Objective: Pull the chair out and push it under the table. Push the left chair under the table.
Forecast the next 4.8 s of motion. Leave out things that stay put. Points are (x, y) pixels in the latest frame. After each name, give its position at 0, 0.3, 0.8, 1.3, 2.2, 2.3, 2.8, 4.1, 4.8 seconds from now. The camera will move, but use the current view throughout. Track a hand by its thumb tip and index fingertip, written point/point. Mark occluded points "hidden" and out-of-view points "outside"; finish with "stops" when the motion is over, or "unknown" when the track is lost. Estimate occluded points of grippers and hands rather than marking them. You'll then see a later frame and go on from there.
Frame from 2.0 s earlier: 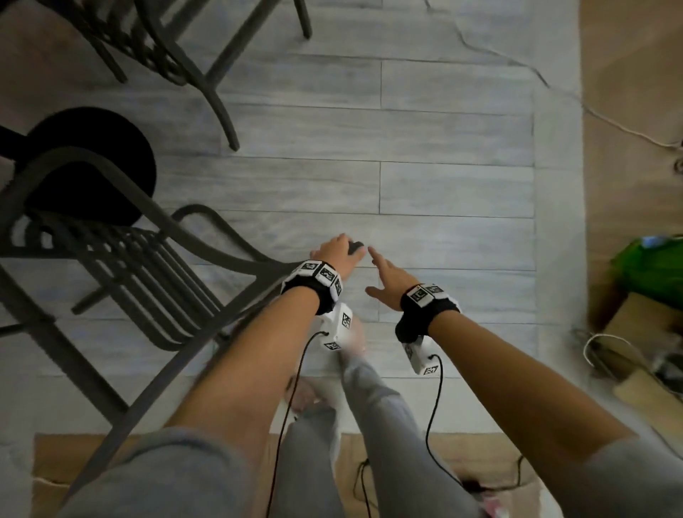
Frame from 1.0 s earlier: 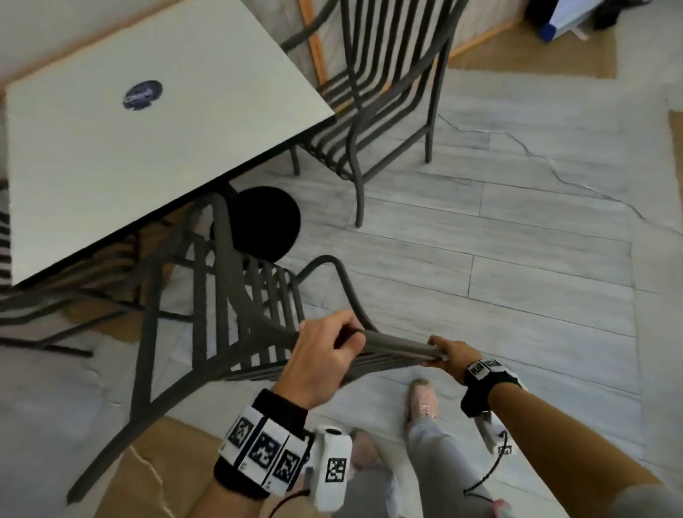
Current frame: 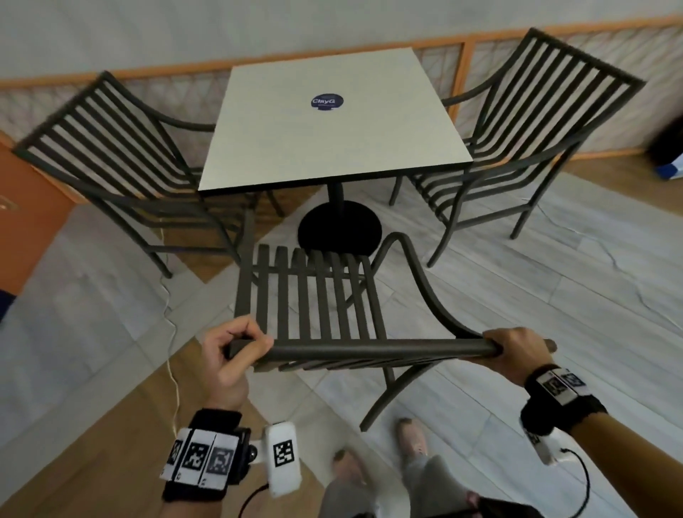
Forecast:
dark slatted metal armchair: (326, 320) (334, 318) (335, 331) (337, 305) (338, 252) (335, 252) (325, 256) stops
dark slatted metal armchair: (149, 182) (149, 182) (149, 182) (149, 182) (149, 182) (149, 182) (149, 182) (127, 152) (139, 148)
left hand: (269, 339)/(262, 353) (215, 344)/(227, 346) (213, 384)/(220, 381) (222, 334)/(228, 330) (240, 249)/(247, 247) (241, 248)/(247, 247) (186, 257)/(189, 258) (128, 207)/(140, 196) (142, 210)/(161, 198)
right hand: (465, 360)/(487, 359) (444, 355)/(459, 350) (428, 378)/(430, 371) (409, 330)/(419, 330) (392, 247)/(405, 246) (392, 245)/(403, 242) (226, 247)/(229, 235) (168, 209)/(175, 206) (203, 210)/(204, 205)

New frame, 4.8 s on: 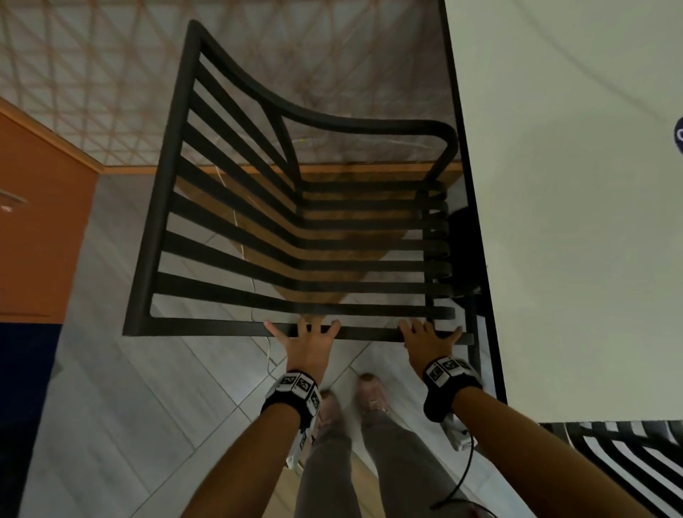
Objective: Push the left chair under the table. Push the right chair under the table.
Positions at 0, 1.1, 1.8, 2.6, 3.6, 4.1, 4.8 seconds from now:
dark slatted metal armchair: (299, 230) (320, 226) (337, 266) stops
left hand: (313, 353)/(334, 316) (328, 353)/(344, 312) outside outside outside outside outside
right hand: (412, 344)/(400, 320) (413, 342)/(408, 315) outside outside outside outside outside

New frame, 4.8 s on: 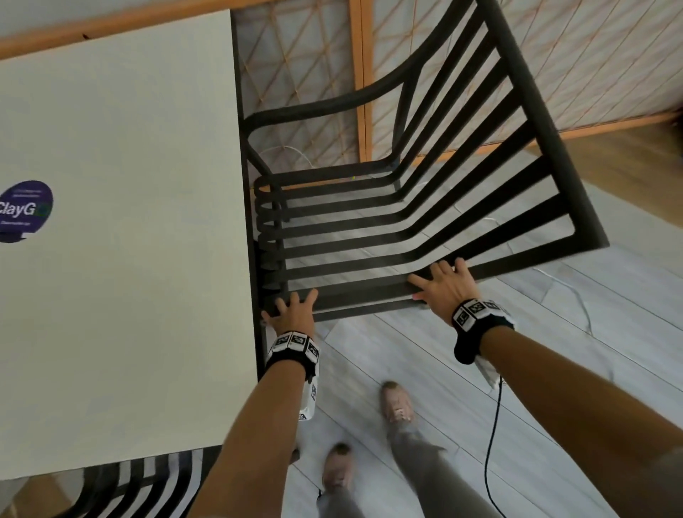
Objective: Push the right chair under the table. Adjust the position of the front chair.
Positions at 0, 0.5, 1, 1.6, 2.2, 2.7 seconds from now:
dark slatted metal armchair: (139, 488) (139, 488) (139, 488) outside outside outside
dark slatted metal armchair: (406, 208) (398, 228) stops
left hand: (302, 321)/(316, 293) (344, 375)/(343, 326) outside outside outside outside
right hand: (413, 292)/(412, 271) (396, 361)/(386, 332) (264, 504)/(234, 477) outside outside outside

